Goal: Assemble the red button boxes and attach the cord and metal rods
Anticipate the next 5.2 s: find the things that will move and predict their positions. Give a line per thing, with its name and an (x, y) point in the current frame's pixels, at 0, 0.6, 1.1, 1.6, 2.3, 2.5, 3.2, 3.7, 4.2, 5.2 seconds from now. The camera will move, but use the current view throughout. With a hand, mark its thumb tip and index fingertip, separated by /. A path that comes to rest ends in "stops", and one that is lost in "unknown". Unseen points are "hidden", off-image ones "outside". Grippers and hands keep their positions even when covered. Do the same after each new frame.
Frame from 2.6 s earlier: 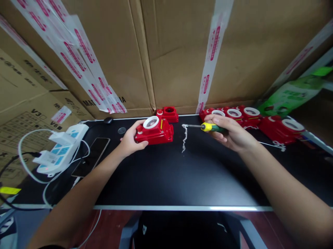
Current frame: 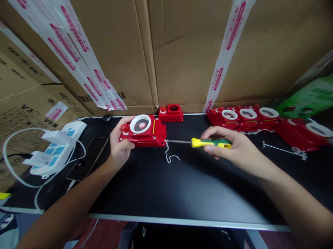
red button box with white ring: (144, 132) (146, 137) (148, 137) (148, 144) (149, 139) (148, 138) (148, 142) (149, 142) (150, 143) (149, 149)
yellow and green screwdriver: (198, 143) (198, 147) (197, 148) (196, 152) (197, 148) (198, 146) (200, 149) (198, 149) (198, 151) (202, 155)
left hand: (131, 144)/(136, 119) (139, 145)/(140, 122) (138, 149)/(140, 125) (140, 152)/(145, 128) (140, 150)/(143, 126) (141, 149)/(142, 125) (141, 152)/(143, 128) (142, 152)/(145, 128) (143, 152)/(145, 128) (144, 154)/(146, 131)
right hand: (200, 146)/(203, 141) (200, 143)/(198, 144) (198, 150)/(200, 151) (197, 152)/(197, 147) (198, 155)/(201, 148) (198, 152)/(201, 144) (201, 155)/(201, 147) (198, 157)/(200, 147) (196, 159)/(196, 149) (202, 161)/(200, 155)

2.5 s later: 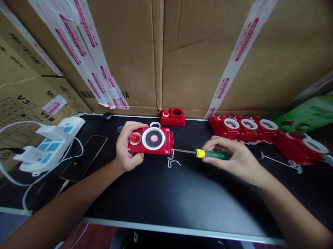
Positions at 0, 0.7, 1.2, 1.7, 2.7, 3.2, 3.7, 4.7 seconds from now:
red button box with white ring: (150, 141) (151, 146) (152, 145) (152, 147) (153, 152) (153, 150) (155, 152) (148, 139)
yellow and green screwdriver: (201, 154) (203, 157) (201, 157) (201, 159) (206, 163) (205, 161) (209, 164) (207, 151)
left hand: (143, 152)/(146, 128) (144, 156)/(149, 132) (144, 155)/(150, 132) (145, 156)/(151, 132) (146, 159)/(151, 135) (147, 158)/(152, 136) (147, 160)/(153, 137) (134, 146)/(146, 121)
right hand: (202, 160)/(204, 151) (204, 163)/(204, 154) (201, 165)/(203, 154) (199, 167)/(198, 156) (205, 169)/(203, 163) (202, 168)/(206, 160) (203, 176)/(202, 158) (206, 154)/(211, 153)

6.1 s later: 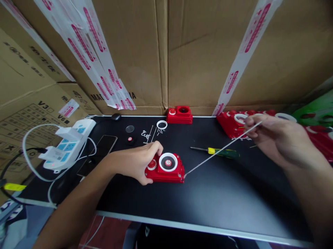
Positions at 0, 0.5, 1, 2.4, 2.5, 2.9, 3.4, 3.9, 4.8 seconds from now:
white cord: (221, 149) (211, 154) (201, 166) (204, 167) (204, 167) (202, 167) (205, 157) (214, 169) (207, 171)
T-shaped metal rod: (154, 134) (154, 134) (152, 140) (152, 141) (150, 141) (156, 142) (192, 149) (224, 153) (215, 163)
left hand: (149, 184)/(158, 159) (151, 133)/(151, 136) (153, 136)/(153, 133) (149, 125)/(151, 136) (148, 125)/(151, 136) (151, 127)/(154, 136) (168, 121)/(171, 129) (194, 144)/(196, 141) (195, 163)/(195, 164)
right hand: (251, 122)/(252, 126) (234, 129)/(238, 134) (212, 142)/(210, 143) (217, 175)/(222, 178) (219, 178)/(222, 181) (224, 174)/(223, 175) (231, 132)/(232, 131) (224, 141)/(223, 138) (208, 159)/(213, 158)

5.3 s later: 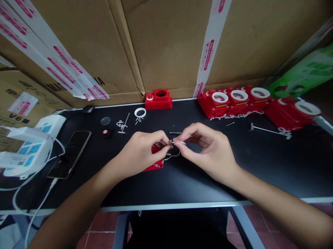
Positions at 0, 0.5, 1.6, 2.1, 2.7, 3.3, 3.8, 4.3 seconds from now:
white cord: (175, 155) (174, 156) (173, 156) (174, 156) (172, 154) (169, 146) (161, 132) (170, 142)
T-shaped metal rod: (170, 149) (169, 149) (170, 149) (169, 153) (169, 151) (175, 151) (180, 151) (179, 152)
left hand: (168, 148)/(169, 148) (168, 148)/(168, 148) (169, 149)/(167, 149) (169, 148)/(169, 144) (169, 146)/(169, 148) (160, 148)/(160, 151) (126, 122)/(125, 128) (158, 138)/(159, 139)
right hand: (176, 145)/(181, 142) (176, 145)/(182, 141) (172, 146)/(182, 144) (172, 148)/(184, 147) (174, 148)/(183, 150) (173, 150)/(173, 148) (179, 141)/(174, 141) (176, 138)/(174, 138)

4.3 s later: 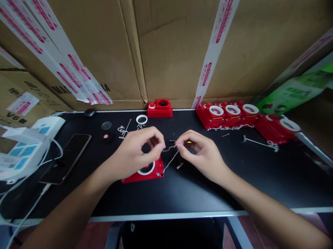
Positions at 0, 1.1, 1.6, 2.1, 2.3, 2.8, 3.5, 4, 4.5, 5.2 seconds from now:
white cord: (172, 150) (171, 153) (166, 148) (165, 143) (165, 151) (169, 146) (173, 143) (163, 151) (163, 151) (167, 142)
T-shaped metal rod: (181, 160) (182, 170) (178, 172) (170, 170) (172, 169) (172, 169) (173, 169) (175, 171) (176, 172) (178, 172)
left hand: (162, 145)/(163, 146) (164, 148)/(167, 152) (162, 139)/(165, 138) (165, 142)/(169, 140) (166, 145)/(173, 146) (167, 151)/(175, 152) (164, 148)/(168, 149) (163, 140)/(166, 140) (163, 136)/(164, 136) (163, 135)/(164, 131)
right hand: (178, 146)/(176, 146) (172, 148)/(172, 150) (166, 147)/(168, 148) (167, 147)/(169, 144) (167, 147)/(168, 146) (166, 155)/(170, 153) (177, 140)/(181, 147) (164, 152)/(166, 155) (160, 156)/(168, 153) (164, 149)/(165, 150)

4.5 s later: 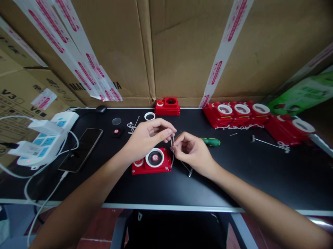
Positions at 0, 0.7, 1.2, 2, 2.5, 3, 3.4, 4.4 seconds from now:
white cord: (173, 145) (176, 137) (177, 143) (178, 147) (182, 141) (184, 142) (185, 141) (178, 140)
T-shaped metal rod: (185, 166) (187, 166) (186, 164) (185, 165) (187, 167) (186, 165) (182, 165) (179, 161)
left hand: (173, 131)/(174, 131) (173, 130)/(174, 127) (179, 148)/(174, 146) (181, 155)/(174, 152) (178, 150)/(176, 155) (180, 151)/(175, 154) (181, 150)/(177, 153) (177, 144)/(176, 146)
right hand: (170, 150)/(176, 148) (174, 144)/(174, 145) (176, 142)/(176, 146) (181, 138)/(180, 144) (187, 128)/(188, 134) (192, 127)/(188, 138) (191, 128)/(191, 137) (183, 137)/(178, 137)

